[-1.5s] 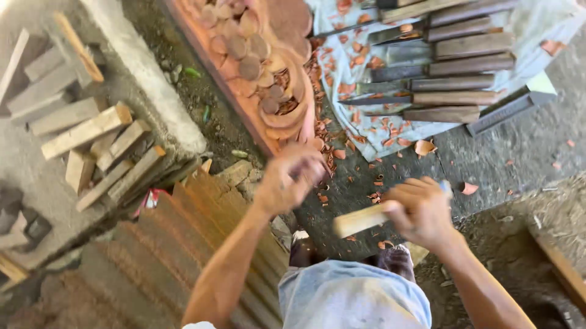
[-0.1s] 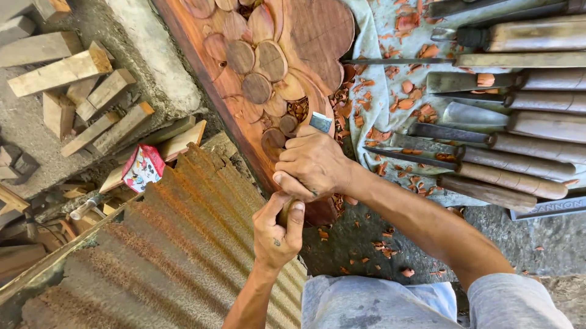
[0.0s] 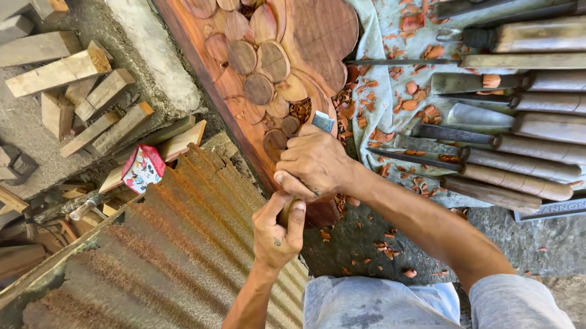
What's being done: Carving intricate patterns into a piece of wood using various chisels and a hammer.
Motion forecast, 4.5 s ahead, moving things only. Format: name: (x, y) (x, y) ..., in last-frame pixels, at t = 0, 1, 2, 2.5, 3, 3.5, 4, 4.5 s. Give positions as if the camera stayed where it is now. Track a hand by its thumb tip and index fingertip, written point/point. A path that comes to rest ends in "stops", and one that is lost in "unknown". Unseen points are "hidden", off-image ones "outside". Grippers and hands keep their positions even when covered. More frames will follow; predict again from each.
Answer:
wide flat chisel with pale wooden handle: (302, 177) (300, 183) (304, 170) (302, 154) (308, 169) (310, 170) (307, 164) (304, 160)
left hand: (300, 201)/(300, 193) (296, 218)/(295, 190) (304, 198)/(306, 185) (303, 184)/(303, 163) (315, 206)/(317, 194) (317, 200)/(318, 191) (312, 195)/(311, 177) (312, 190)/(313, 176)
right hand: (277, 178)/(297, 177) (280, 178)/(297, 176) (284, 178)/(304, 169) (282, 155)/(301, 148) (289, 183)/(306, 172) (292, 181)/(310, 168) (288, 171)/(309, 160) (286, 168)/(306, 158)

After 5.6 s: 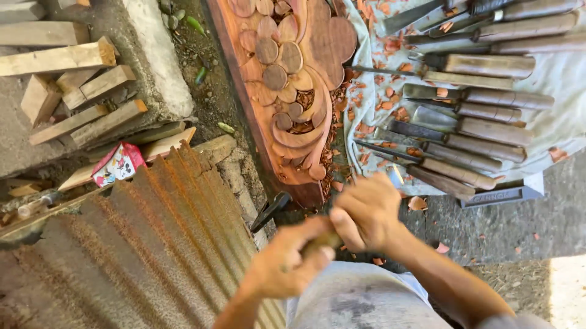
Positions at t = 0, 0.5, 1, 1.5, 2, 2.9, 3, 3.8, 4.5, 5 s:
wide flat chisel with pale wooden handle: (350, 222) (337, 236) (324, 222) (311, 135) (316, 132) (320, 133) (318, 133) (319, 124) (343, 204) (394, 60)
left hand: (329, 249)/(335, 233) (318, 253)/(337, 234) (308, 246)/(318, 228) (303, 153)/(310, 150) (306, 150)/(313, 149) (307, 152)/(315, 153) (307, 151)/(315, 152) (302, 140)/(309, 137) (345, 251)/(367, 202) (400, 72)/(405, 50)
right hand: (334, 210)/(344, 214) (349, 215)/(344, 222) (311, 212)/(322, 218) (293, 130)/(311, 135) (295, 127)/(313, 133) (298, 132)/(318, 135) (295, 133)/(318, 134) (298, 113)/(312, 123) (371, 175)/(332, 188) (316, 183)/(356, 175)

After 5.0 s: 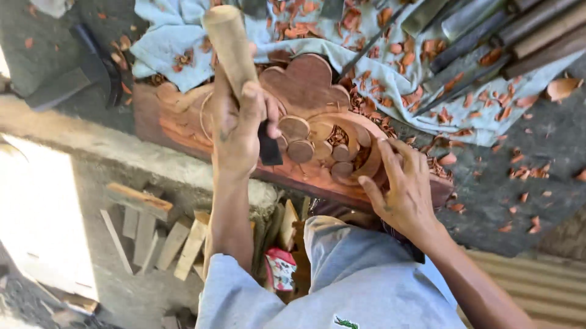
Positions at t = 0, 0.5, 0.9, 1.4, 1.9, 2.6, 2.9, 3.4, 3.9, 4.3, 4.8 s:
wide flat chisel with pale wooden handle: (247, 87) (218, 122) (318, 13) (433, 72) (420, 74) (419, 78) (425, 74) (421, 76) (424, 69) (421, 63) (424, 53)
left hand: (248, 92)/(255, 67) (218, 136)/(221, 86) outside (470, 63)/(446, 81) (458, 66)/(450, 73) (454, 69)/(475, 60) (461, 67)/(468, 68) (455, 76)/(465, 71) (464, 60)/(469, 60) (456, 59)/(463, 55) (433, 52)/(461, 13)
right hand: (363, 180)/(381, 140) (307, 132)/(355, 103) (269, 131)/(300, 109) (468, 98)/(455, 83) (423, 84)/(448, 85) (418, 91)/(439, 96) (415, 83)/(451, 90) (424, 100)/(436, 89) (427, 92)/(439, 83) (420, 76)/(441, 81) (434, 62)/(416, 56)

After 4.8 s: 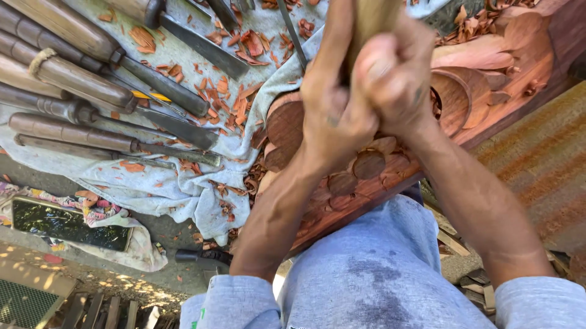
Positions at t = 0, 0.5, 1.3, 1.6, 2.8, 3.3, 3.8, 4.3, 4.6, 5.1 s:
wide flat chisel with pale wooden handle: (368, 55) (356, 57) (311, 86) (320, 69) (224, 238) (318, 213) (386, 267) (386, 201) (351, 159) (349, 154)
left hand: (373, 56)/outside (370, 37)/(368, 18) (325, 96)/(269, 53) (328, 70)/(275, 39) (202, 239)/(203, 200) (329, 204)/(302, 173) (412, 263)/(372, 227) (387, 261)/(371, 220) (350, 196)/(342, 170) (350, 187)/(339, 170)
right hand: (387, 58)/(366, 39) (391, 49)/(373, 26) (321, 115)/(315, 80) (319, 105)/(308, 68) outside outside (501, 164)/(469, 106) (393, 238)/(380, 192) (354, 198)/(336, 158) (360, 206)/(338, 155)

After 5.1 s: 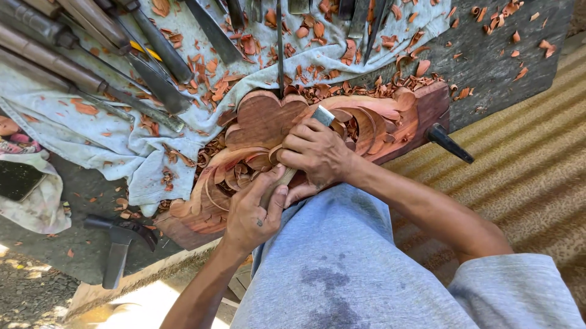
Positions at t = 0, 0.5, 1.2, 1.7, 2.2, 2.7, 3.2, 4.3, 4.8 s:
wide flat chisel with pale wooden handle: (293, 160) (298, 157) (306, 147) (307, 151) (307, 159) (304, 155) (320, 144) (327, 146) (334, 141)
left hand: (285, 186)/(281, 170) (287, 184)/(284, 165) (286, 177)/(288, 156) (289, 172)/(289, 152) (287, 186)/(288, 166) (288, 189)/(288, 168) (296, 170)/(298, 151) (315, 161)/(316, 142) (320, 155)/(324, 135)
right hand: (286, 205)/(283, 157) (282, 192)/(288, 154) (280, 182)/(298, 143) (280, 181)/(297, 147) (279, 187)/(298, 155) (283, 194)/(295, 154) (288, 173)/(311, 137) (296, 174)/(320, 136) (296, 165)/(327, 130)

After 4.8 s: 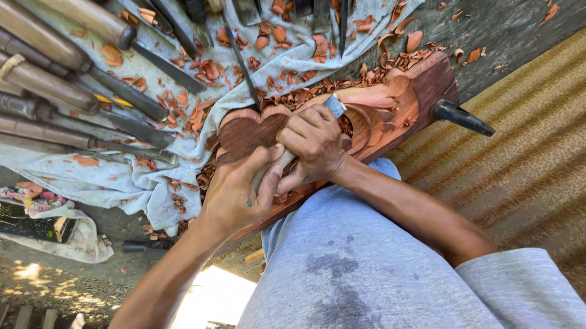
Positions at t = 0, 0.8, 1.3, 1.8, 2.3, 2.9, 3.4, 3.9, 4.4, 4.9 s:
wide flat chisel with pale wooden handle: (293, 151) (286, 171) (355, 195) (349, 196) (385, 191) (547, 105) outside outside outside outside
left hand: (277, 169)/(279, 149) (274, 202)/(283, 176) (330, 166)/(336, 151) (350, 221)/(355, 205) (389, 125)/(390, 87) (398, 101)/(385, 68) (412, 96)/(398, 81) (403, 97)/(388, 80) (346, 172)/(342, 161) (153, 259)/(134, 264)
right hand: (264, 180)/(287, 140) (268, 209)/(290, 175) (364, 219)/(367, 207) (361, 225)/(378, 203) (381, 241)/(404, 210) (534, 157)/(561, 133) outside outside outside (254, 10)/(260, 5)

